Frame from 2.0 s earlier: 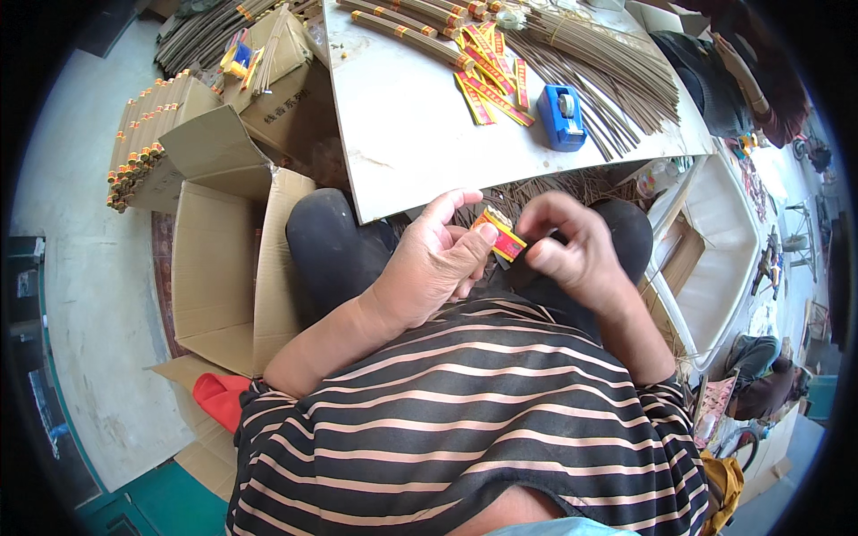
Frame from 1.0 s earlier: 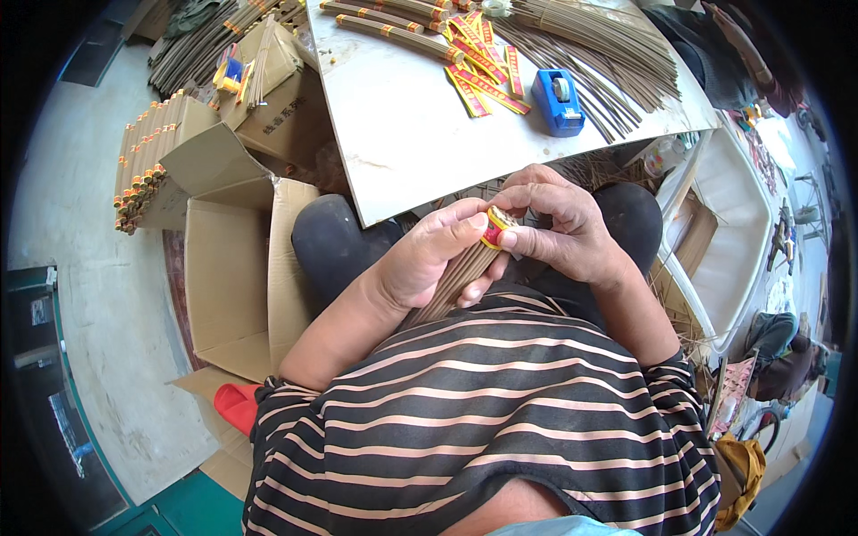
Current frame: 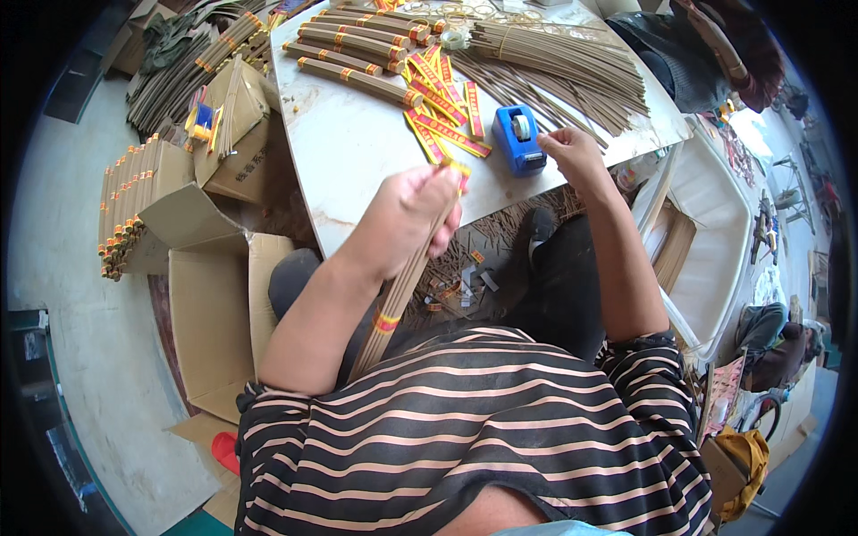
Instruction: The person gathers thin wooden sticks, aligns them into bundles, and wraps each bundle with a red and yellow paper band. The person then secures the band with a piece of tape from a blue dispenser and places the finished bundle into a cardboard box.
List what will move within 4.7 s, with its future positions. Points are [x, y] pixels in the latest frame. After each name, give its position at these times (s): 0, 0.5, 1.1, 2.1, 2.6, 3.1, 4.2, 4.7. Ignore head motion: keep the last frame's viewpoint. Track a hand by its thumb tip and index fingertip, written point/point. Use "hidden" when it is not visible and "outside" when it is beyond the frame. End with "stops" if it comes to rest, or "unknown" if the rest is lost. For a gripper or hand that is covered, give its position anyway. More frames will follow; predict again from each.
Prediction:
banded bundle of wooden sticks: [395, 303] [443, 198] [451, 205] [414, 222] [381, 333] [383, 341] [385, 343] [395, 337]
red and yellow paper band: [454, 170] [508, 100] [512, 103] [490, 99] [449, 215] [447, 221] [450, 235] [449, 227]
piece of clear tape: hidden hidden [530, 163] [553, 185] [466, 233] [454, 232] hidden hidden
left hand: [458, 171]/[464, 197] [515, 98]/[510, 115] [523, 105]/[521, 121] [496, 99]/[497, 116] [470, 235]/[466, 233] [463, 246]/[465, 233] [464, 261]/[469, 250] [441, 228]/[463, 250]
right hand: [532, 139]/[542, 146] [525, 145]/[528, 152] [536, 161]/[537, 169] [560, 177]/[556, 186] [474, 236]/[481, 241] [458, 239]/[464, 241] [461, 249]/[482, 246] [458, 249]/[488, 234]

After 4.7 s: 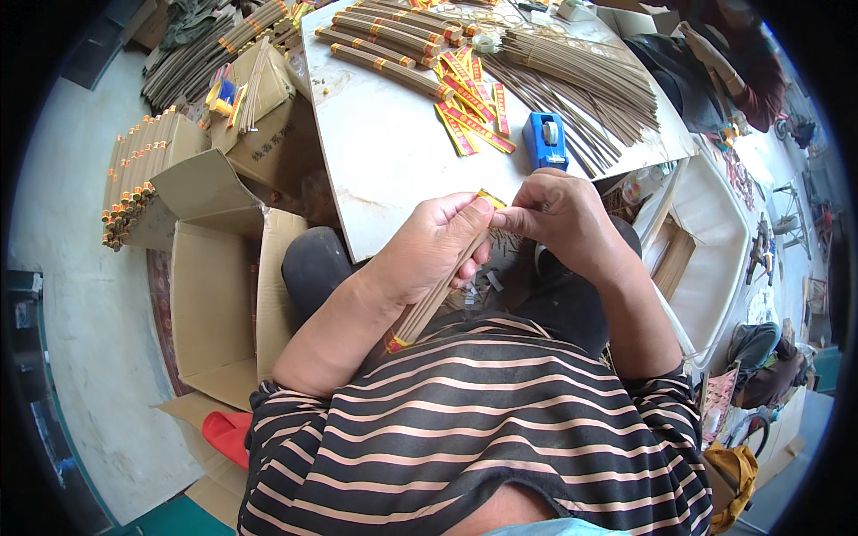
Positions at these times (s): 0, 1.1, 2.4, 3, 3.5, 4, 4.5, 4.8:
banded bundle of wooden sticks: [426, 306] [434, 289] [348, 182] [292, 215] [183, 280] [316, 282] hidden hidden
red and yellow paper band: [489, 202] [477, 222] [438, 305] [396, 330] [217, 342] hidden hidden hidden
left hand: [486, 201]/[501, 225] [450, 192]/[506, 168] [371, 172]/[366, 169] [300, 186]/[297, 195] [176, 246]/[182, 248] [319, 290]/[315, 286] [314, 306]/[314, 303] [252, 247]/[254, 242]
right hand: [496, 223]/[522, 215] [489, 221]/[476, 212] [377, 266]/[395, 261] [345, 292]/[362, 284] [342, 240]/[352, 235] [383, 223]/[391, 224] [392, 222]/[402, 222] [465, 196]/[469, 194]

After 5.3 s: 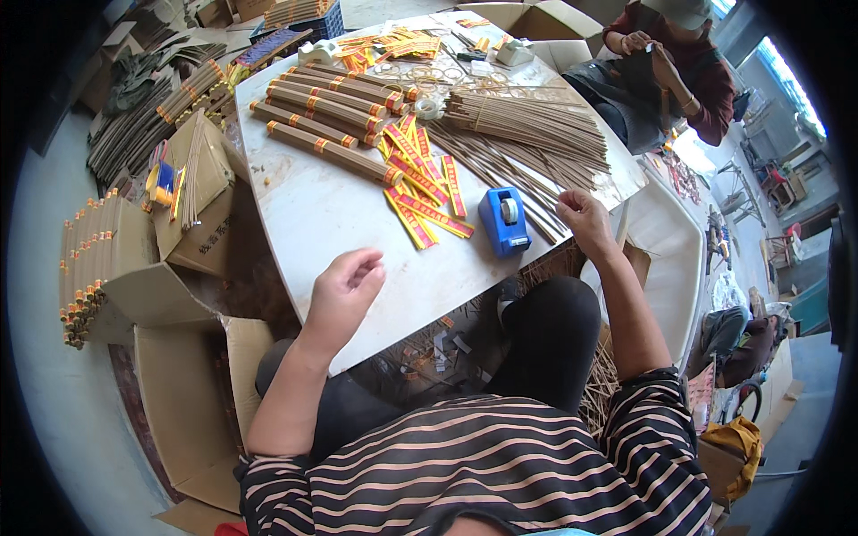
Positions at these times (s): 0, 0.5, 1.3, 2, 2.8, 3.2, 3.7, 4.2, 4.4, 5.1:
handful of loose wooden sticks: hidden hidden hidden hidden hidden [525, 135] [535, 121] [598, 57] [623, 82] [541, 168]
left hand: [379, 272]/[375, 255] [472, 115]/[462, 112] [453, 93]/[443, 93] [433, 100]/[428, 102] [418, 165]/[415, 172] [394, 205]/[392, 209] [380, 238]/[380, 240] [368, 263]/[370, 266] [356, 276]/[359, 280] [370, 281]/[372, 283]
right hand: [558, 208]/[560, 202] [521, 150]/[525, 101] [514, 141]/[525, 105] [517, 142]/[527, 108] [528, 150]/[525, 130] [527, 150]/[528, 137] [530, 131]/[535, 121] [580, 58]/[589, 59] [603, 83]/[610, 81] [546, 180]/[547, 172]

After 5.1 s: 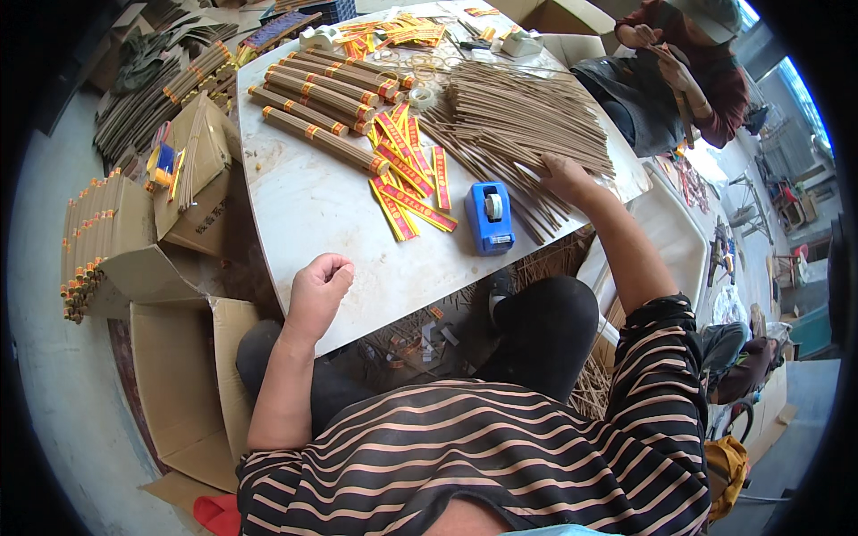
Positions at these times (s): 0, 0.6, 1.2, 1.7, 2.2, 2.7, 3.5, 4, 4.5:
handful of loose wooden sticks: [539, 163] [538, 137] [302, 212] [293, 225] [232, 292] [294, 299] [307, 289] [320, 296] [314, 276]
left hand: [350, 269]/[352, 271] [349, 258]/[352, 254] [316, 185]/[294, 165] [295, 184]/[265, 161] [150, 224]/[157, 236] [243, 226]/[250, 242] [287, 233]/[287, 245] [294, 228]/[294, 246] [291, 224]/[292, 242]
right hand: [544, 176]/[545, 168] [500, 129]/[499, 135] [294, 257]/[296, 215] [295, 261]/[293, 228] [332, 368]/[329, 345] [346, 364]/[353, 355] [343, 354]/[358, 347] [348, 358]/[363, 344] [356, 340]/[371, 334]

